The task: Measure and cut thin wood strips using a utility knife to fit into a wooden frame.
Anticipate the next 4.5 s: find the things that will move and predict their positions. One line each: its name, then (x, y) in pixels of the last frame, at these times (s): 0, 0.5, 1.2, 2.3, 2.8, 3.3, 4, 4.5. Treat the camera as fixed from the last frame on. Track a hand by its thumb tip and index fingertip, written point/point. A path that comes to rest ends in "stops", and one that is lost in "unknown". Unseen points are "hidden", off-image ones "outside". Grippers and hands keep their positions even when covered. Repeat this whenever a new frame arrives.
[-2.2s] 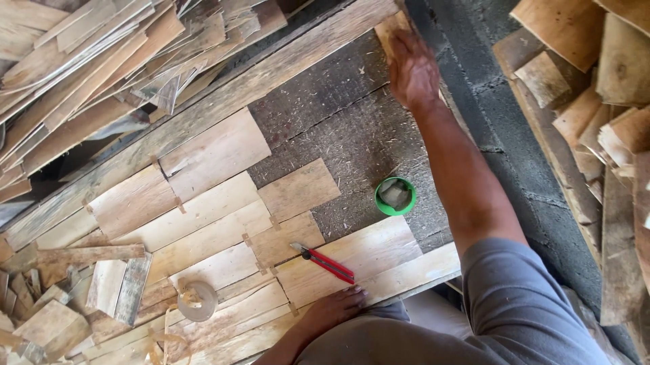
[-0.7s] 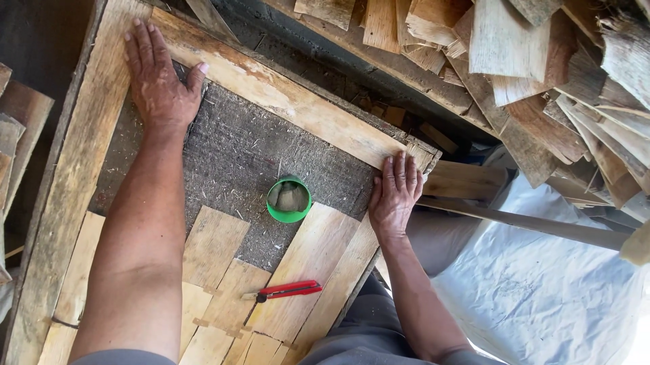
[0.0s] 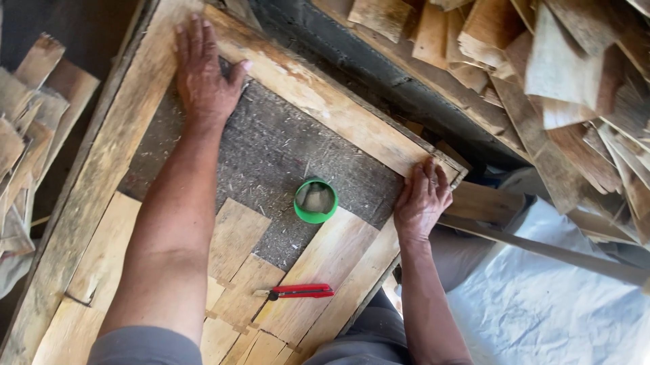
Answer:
long pale wood veneer strip: (317, 95) (319, 98) (325, 100) (322, 103) (322, 101) (326, 112) (301, 107) (287, 127)
left hand: (249, 61)/(200, 19) (259, 64)/(215, 20) (268, 66)/(218, 19) (260, 66)/(223, 18) (259, 67)/(220, 16) (258, 66)/(214, 12) (238, 148)/(198, 123) (268, 342)/(250, 340)
right hand: (410, 176)/(417, 163) (412, 175)/(420, 161) (412, 179)/(422, 162) (405, 180)/(415, 161) (404, 178)/(412, 159) (399, 179)/(417, 159) (410, 173)/(430, 160) (414, 170)/(441, 151)

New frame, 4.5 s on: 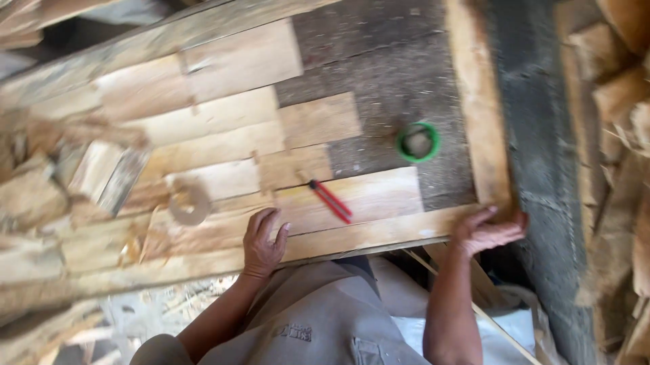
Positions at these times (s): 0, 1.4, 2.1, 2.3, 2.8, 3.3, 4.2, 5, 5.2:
small piece of brown tape: hidden (176, 210) (245, 230) (301, 219) (405, 148) (409, 124) (412, 125) (415, 134) (411, 135)
left hand: (287, 223)/(278, 209) (182, 206)/(176, 207) (245, 227)/(243, 218) (290, 219)/(291, 215) (399, 149)/(403, 137) (409, 119)/(374, 98) (406, 115)/(398, 92) (393, 114)/(390, 90) (407, 129)/(404, 98)
right hand: (498, 203)/(523, 209) (275, 225)/(274, 213) (249, 233)/(246, 225) (312, 219)/(312, 212) (421, 156)/(420, 150) (416, 126)/(428, 120) (419, 126)/(436, 119) (415, 131)/(431, 121) (414, 142)/(418, 131)

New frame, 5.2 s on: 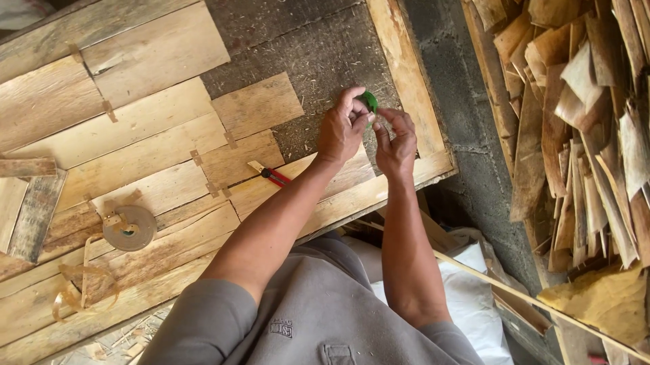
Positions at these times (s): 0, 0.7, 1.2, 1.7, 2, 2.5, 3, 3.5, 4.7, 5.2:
small piece of brown tape: (374, 117) (428, 157) (430, 152) (426, 148) stops
left hand: (369, 112)/(361, 87) (403, 167)/(423, 150) (408, 171)/(424, 143) (408, 173)/(421, 145) (408, 173)/(422, 144) (403, 172)/(417, 147) (404, 173)/(420, 149) (401, 177)/(418, 151) (400, 176)/(419, 141) (401, 174)/(420, 143)
right hand: (378, 122)/(378, 112) (439, 165)/(436, 163) (439, 161)/(435, 158) (438, 145)/(437, 146) (434, 144)/(437, 147) (429, 141)/(434, 148) (430, 142)/(447, 157) (428, 146)/(444, 157) (430, 139)/(442, 153) (435, 145)/(440, 150)

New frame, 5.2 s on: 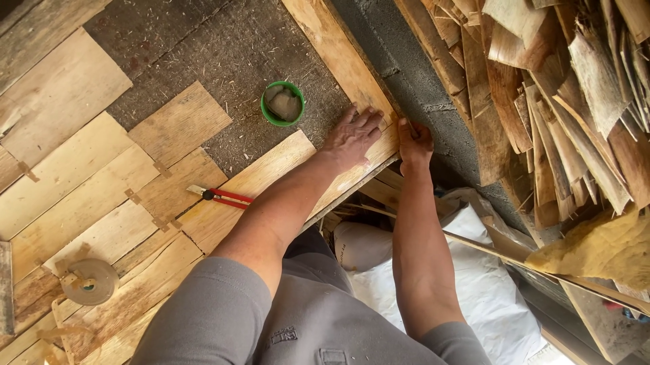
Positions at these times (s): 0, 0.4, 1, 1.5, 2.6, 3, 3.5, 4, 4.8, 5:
roll of brown paper tape: (88, 282) (88, 282) (88, 282) (88, 282) (97, 267) (99, 263) (87, 265) stops
small piece of brown tape: hidden hidden hidden hidden hidden hidden (111, 224) (208, 180) (296, 74) (296, 74)
left hand: (367, 161)/(380, 123) (361, 169)/(390, 125) (358, 166)/(387, 119) (346, 204)/(340, 178) (89, 246)/(88, 253) (102, 224)/(100, 228) (116, 224)/(120, 223) (202, 180)/(203, 181) (282, 72)/(276, 70) (293, 70)/(267, 69)
right hand: (400, 119)/(408, 121) (393, 123)/(403, 125) (396, 122)/(403, 120) (409, 133)/(414, 119) (223, 257)/(226, 242) (227, 260)/(226, 245) (218, 241)/(217, 230) (218, 179)/(216, 174) (311, 68)/(315, 52) (307, 69)/(309, 55)

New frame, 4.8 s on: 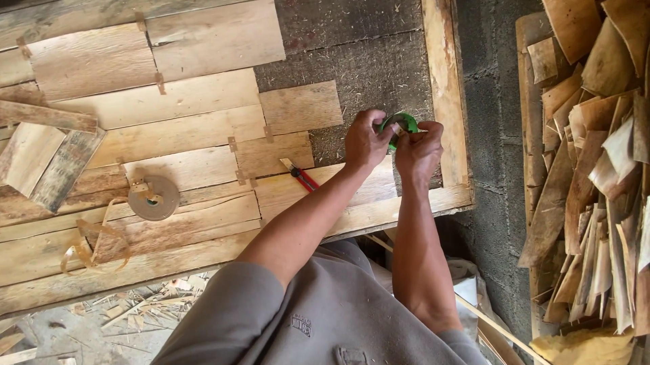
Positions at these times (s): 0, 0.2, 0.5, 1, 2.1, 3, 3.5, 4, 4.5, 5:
long pale wood veneer strip: (445, 86) (445, 86) (445, 86) (445, 86) (445, 86) (445, 86) (445, 86) (451, 50) (458, 28) outside
small piece of brown tape: (400, 133) (399, 133) (397, 137) (402, 134) (395, 131) (416, 84) (410, 52) (410, 49) (412, 42) (415, 37)
left hand: (393, 127)/(386, 122) (399, 129)/(378, 117) (399, 129)/(370, 114) (393, 117)/(380, 104) (386, 116)/(388, 111) (406, 78)/(402, 51) (391, 32)/outside (412, 18)/outside (416, 13)/outside (395, 16)/outside
right hand: (412, 133)/(422, 125) (409, 133)/(418, 125) (412, 141)/(419, 131) (414, 135)/(425, 126) (393, 128)/(399, 132) (417, 83)/(415, 82) (421, 45)/(416, 46) (420, 42)/(418, 40) (421, 38)/(419, 37) (422, 33)/(421, 31)

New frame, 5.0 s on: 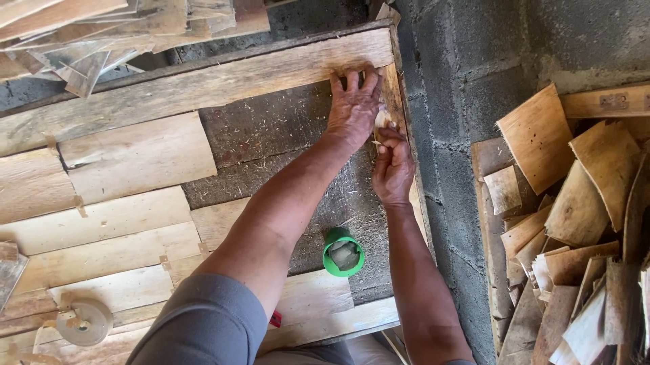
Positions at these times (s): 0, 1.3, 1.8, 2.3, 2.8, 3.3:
small piece of brown tape: (377, 143) (380, 61) stops
left hand: (358, 106)/(380, 72) (364, 99)/(381, 68) (367, 97)/(380, 67) stops
right hand: (384, 142)/(383, 140) (386, 56)/(392, 67) (399, 41)/(396, 60) (381, 41)/(387, 60) (382, 37)/(397, 63) (385, 46)/(397, 63)

